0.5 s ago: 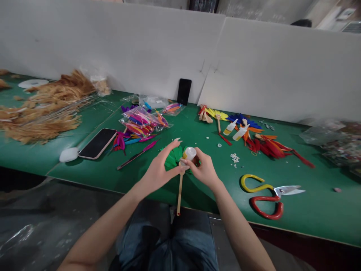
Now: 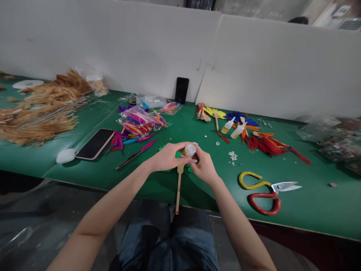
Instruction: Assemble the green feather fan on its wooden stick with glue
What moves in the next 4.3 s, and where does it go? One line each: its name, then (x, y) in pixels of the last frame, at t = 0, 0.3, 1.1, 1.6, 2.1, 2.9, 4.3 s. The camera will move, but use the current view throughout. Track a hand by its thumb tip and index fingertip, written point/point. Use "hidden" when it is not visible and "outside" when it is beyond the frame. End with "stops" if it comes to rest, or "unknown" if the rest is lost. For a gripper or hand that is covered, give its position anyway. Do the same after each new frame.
left hand: (192, 160)/(197, 144) (192, 160)/(196, 146) (192, 159)/(195, 143) (176, 202)/(185, 191) (179, 211)/(188, 194) stops
right hand: (187, 159)/(187, 154) (189, 158)/(186, 151) (186, 157)/(188, 154) (183, 156)/(192, 159) stops

